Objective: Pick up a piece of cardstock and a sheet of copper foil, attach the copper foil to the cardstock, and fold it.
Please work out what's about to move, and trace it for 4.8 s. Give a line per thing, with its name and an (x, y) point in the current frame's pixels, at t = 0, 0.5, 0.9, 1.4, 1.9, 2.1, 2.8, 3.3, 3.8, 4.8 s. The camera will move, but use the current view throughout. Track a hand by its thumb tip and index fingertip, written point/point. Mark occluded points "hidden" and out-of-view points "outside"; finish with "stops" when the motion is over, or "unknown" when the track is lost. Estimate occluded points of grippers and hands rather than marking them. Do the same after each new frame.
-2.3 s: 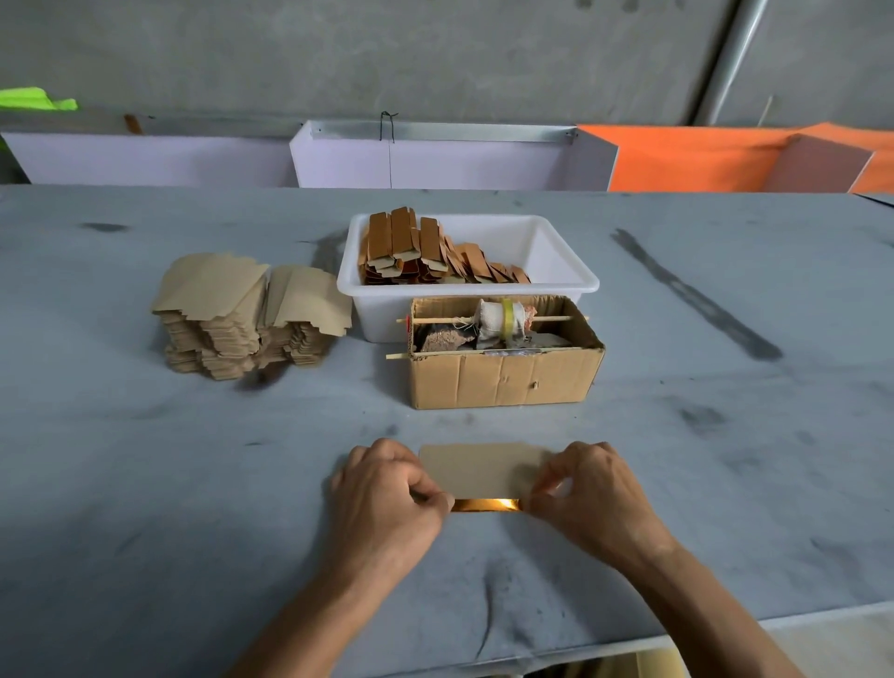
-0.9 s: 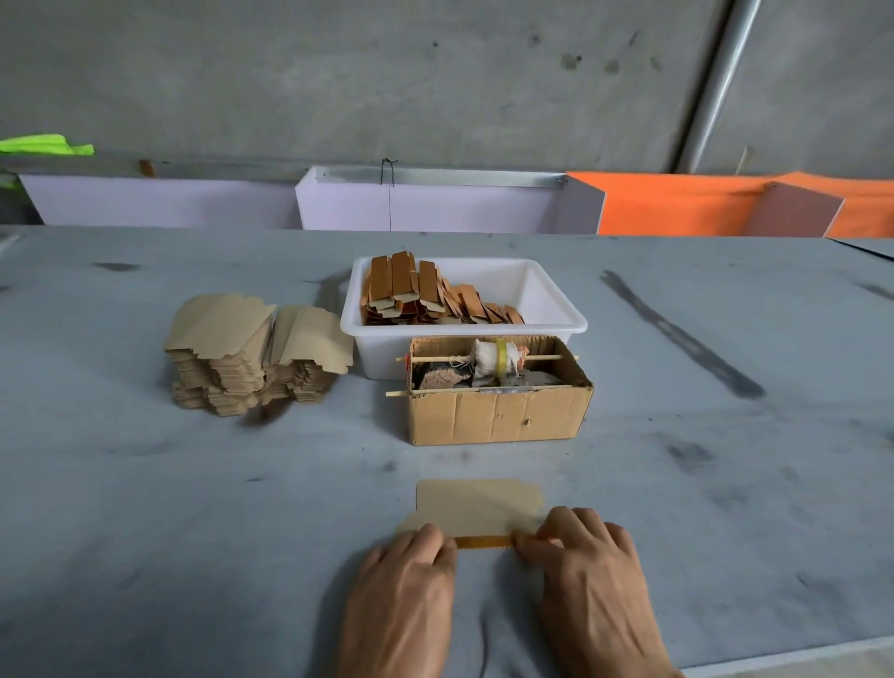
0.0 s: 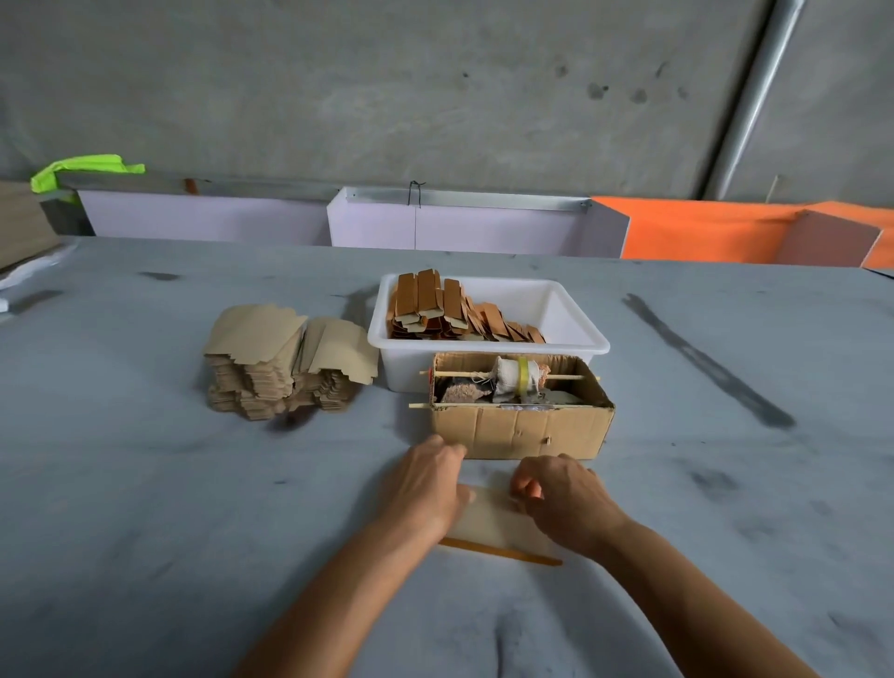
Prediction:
copper foil-faced cardstock: (492, 526) (490, 524) (488, 527) (488, 529) (491, 532) (489, 531) (505, 534) (500, 533) (494, 532) (504, 480)
left hand: (473, 481)/(463, 444) (473, 504)/(472, 486) (468, 484)/(470, 484) (467, 479)/(471, 484) (435, 547)/(441, 540) (463, 487)/(463, 488) (478, 494)/(475, 478) (444, 511)/(461, 500) (458, 496)/(467, 493) (466, 486)/(461, 469)
right hand: (522, 486)/(505, 480) (517, 487)/(499, 468) (509, 478)/(494, 473) (513, 489)/(507, 492) (531, 529)/(515, 530) (521, 505)/(497, 506) (520, 518)/(499, 504) (546, 514)/(511, 493) (548, 518)/(525, 508) (568, 497)/(560, 505)

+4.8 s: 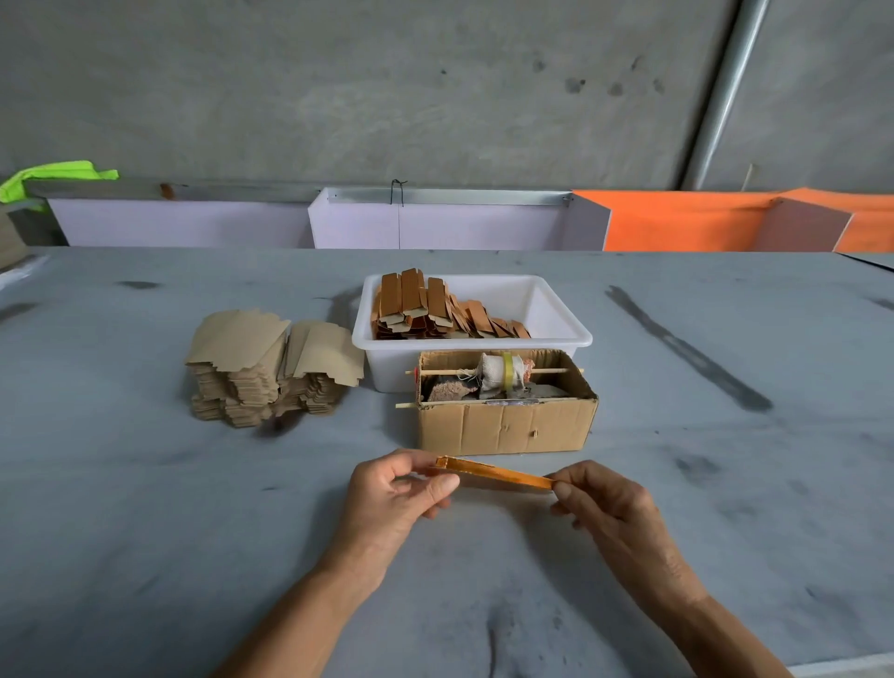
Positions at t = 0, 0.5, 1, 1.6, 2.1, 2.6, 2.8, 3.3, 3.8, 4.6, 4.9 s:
copper foil-faced cardstock: (492, 475) (501, 460) (497, 466) (498, 477) (490, 465) (487, 465) (486, 461) (486, 457) (475, 452) (499, 454) (503, 460)
left hand: (455, 483)/(450, 466) (459, 465)/(456, 461) (450, 460)/(449, 468) (469, 484)/(464, 482) (457, 473)/(456, 476) (460, 471)/(450, 466) (459, 465)/(431, 445) (492, 471)/(472, 467) (466, 459)/(459, 458) (468, 470)/(468, 455) (457, 452)/(459, 446)
right hand: (555, 488)/(548, 496) (546, 469)/(540, 455) (551, 476)/(538, 486) (540, 485)/(537, 490) (530, 494)/(526, 496) (525, 492)/(536, 474) (522, 482)/(558, 449) (488, 485)/(507, 470) (510, 473)/(504, 472) (527, 473)/(536, 461) (521, 484)/(536, 450)

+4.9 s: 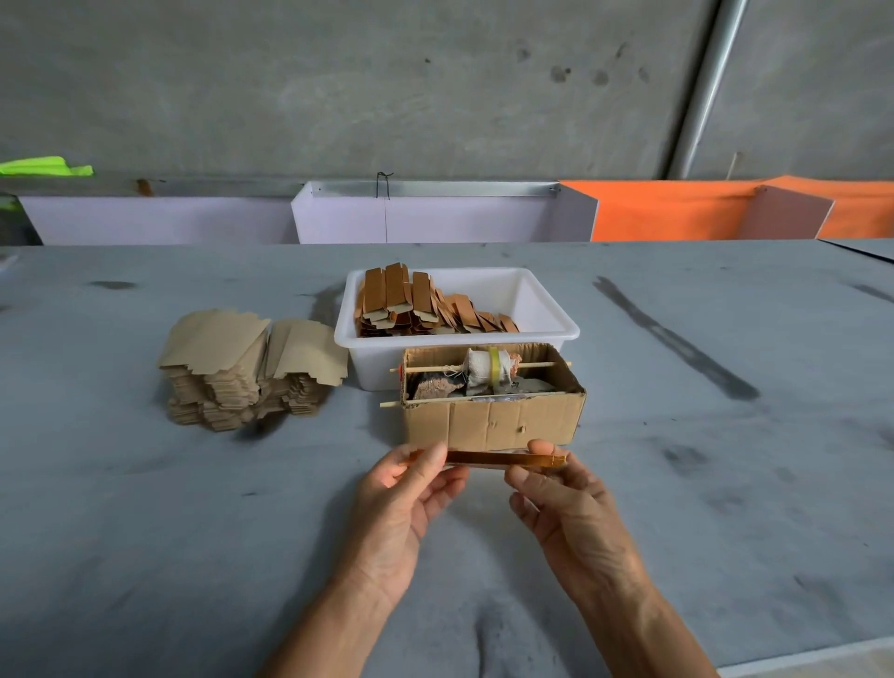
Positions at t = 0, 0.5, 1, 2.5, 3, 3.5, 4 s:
copper foil-faced cardstock: (489, 459) (488, 478) (488, 489) (474, 449) (468, 436) stops
left hand: (441, 452)/(444, 446) (451, 488)/(444, 470) (469, 503)/(456, 468) (457, 456)/(455, 462) (470, 449)/(470, 450) (463, 444)/(461, 449) (462, 446)/(461, 448)
right hand: (507, 483)/(523, 448) (508, 493)/(523, 433) (497, 499)/(508, 480) (496, 455)/(498, 462) (493, 438)/(493, 453) (524, 357)/(512, 365) (493, 383)/(516, 377)

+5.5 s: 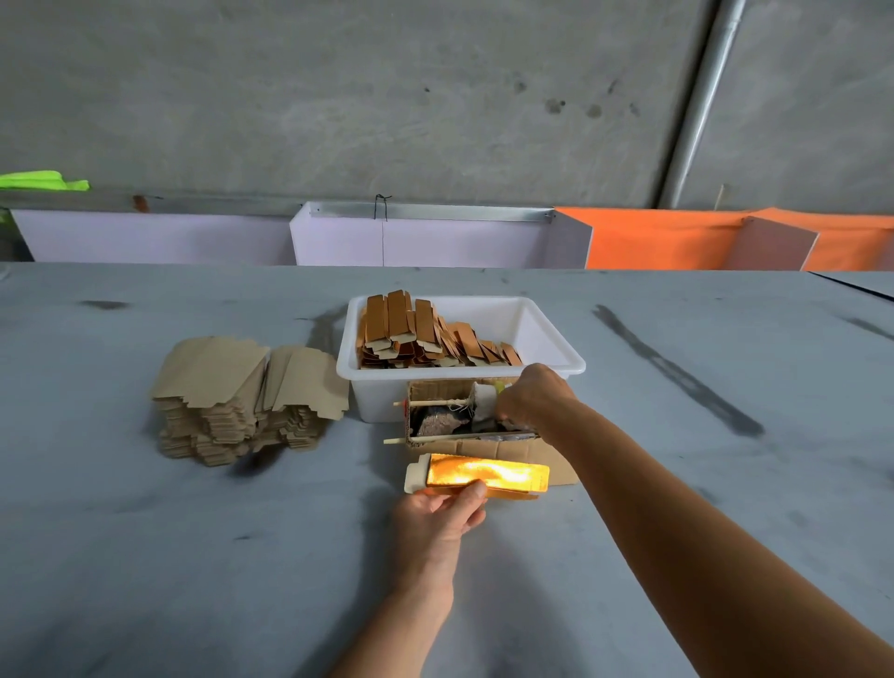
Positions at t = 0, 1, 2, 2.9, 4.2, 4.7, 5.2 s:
right hand: (495, 407)/(511, 397) (507, 428)/(511, 430) (515, 460)/(515, 481) (510, 462)/(509, 483) (515, 461)/(511, 481) (524, 461)/(513, 481) (526, 460)/(515, 478)

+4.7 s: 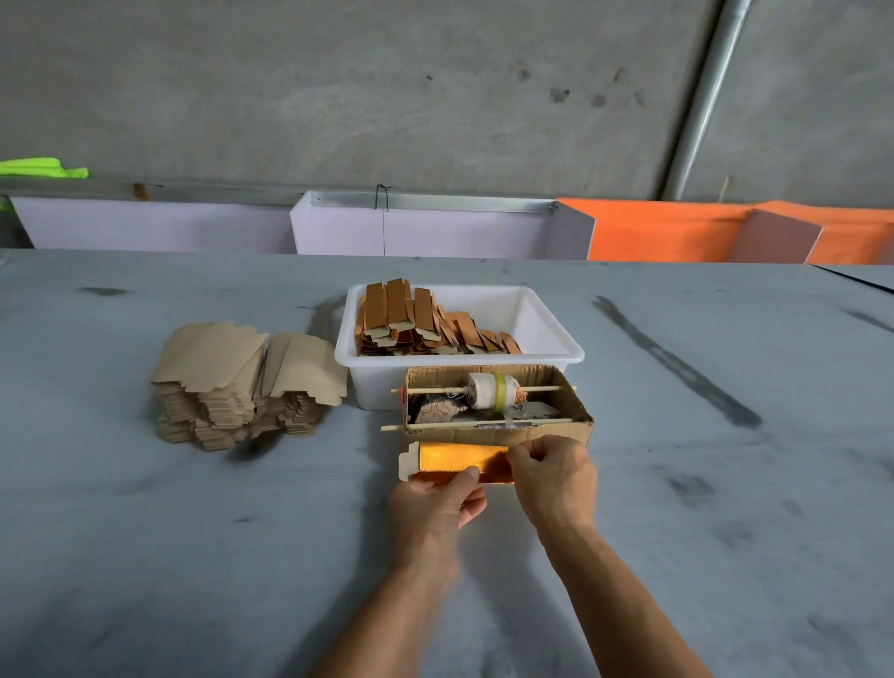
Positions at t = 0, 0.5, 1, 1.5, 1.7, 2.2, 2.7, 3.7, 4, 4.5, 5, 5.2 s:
right hand: (520, 448)/(509, 467) (522, 447)/(511, 464) (524, 461)/(515, 478) (505, 482)/(511, 511) (495, 487)/(497, 512) (489, 489)/(493, 504) (484, 489)/(493, 505) (475, 493)/(482, 514) (466, 491)/(464, 517) (468, 491)/(464, 504) (473, 494)/(475, 495) (477, 501)/(486, 491)

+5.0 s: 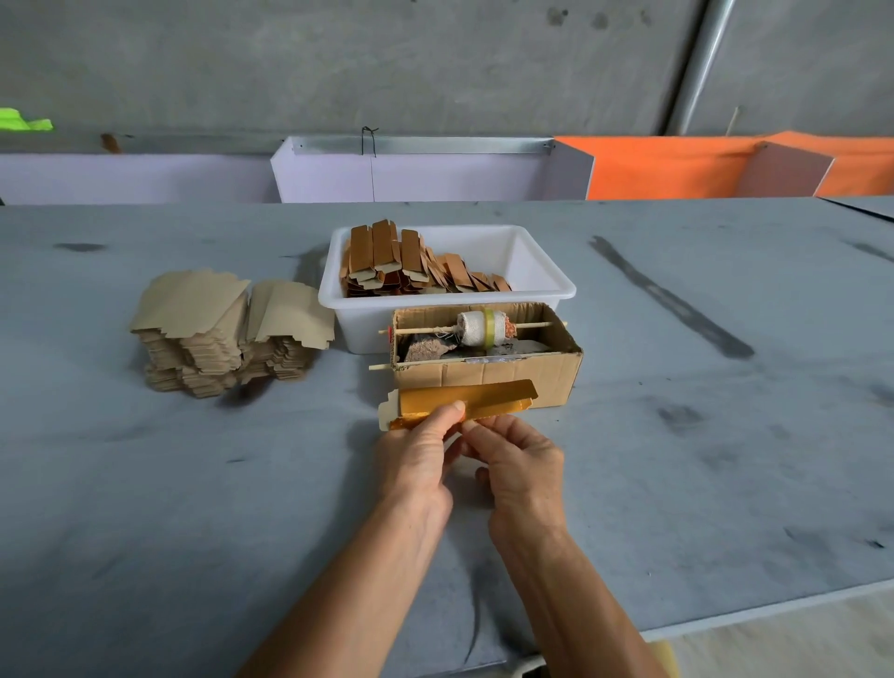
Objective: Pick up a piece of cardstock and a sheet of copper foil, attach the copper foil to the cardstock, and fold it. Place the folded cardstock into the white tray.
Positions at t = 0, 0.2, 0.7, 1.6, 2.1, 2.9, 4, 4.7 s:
copper foil-faced cardstock: (460, 403) (458, 403) (467, 402) (473, 402) (482, 400) (467, 368) (451, 247) (410, 253)
left hand: (463, 404)/(453, 407) (463, 407)/(449, 402) (474, 408)/(464, 406) (463, 396)/(453, 398) (446, 405)/(440, 402) (451, 398)/(439, 400) (381, 330)/(390, 324) (278, 355)/(295, 344)
right hand: (462, 426)/(463, 427) (466, 433)/(474, 422) (465, 405)/(479, 410) (483, 397)/(491, 404) (492, 398)/(503, 406) (472, 373)/(474, 376) (468, 254)/(472, 250) (262, 318)/(270, 297)

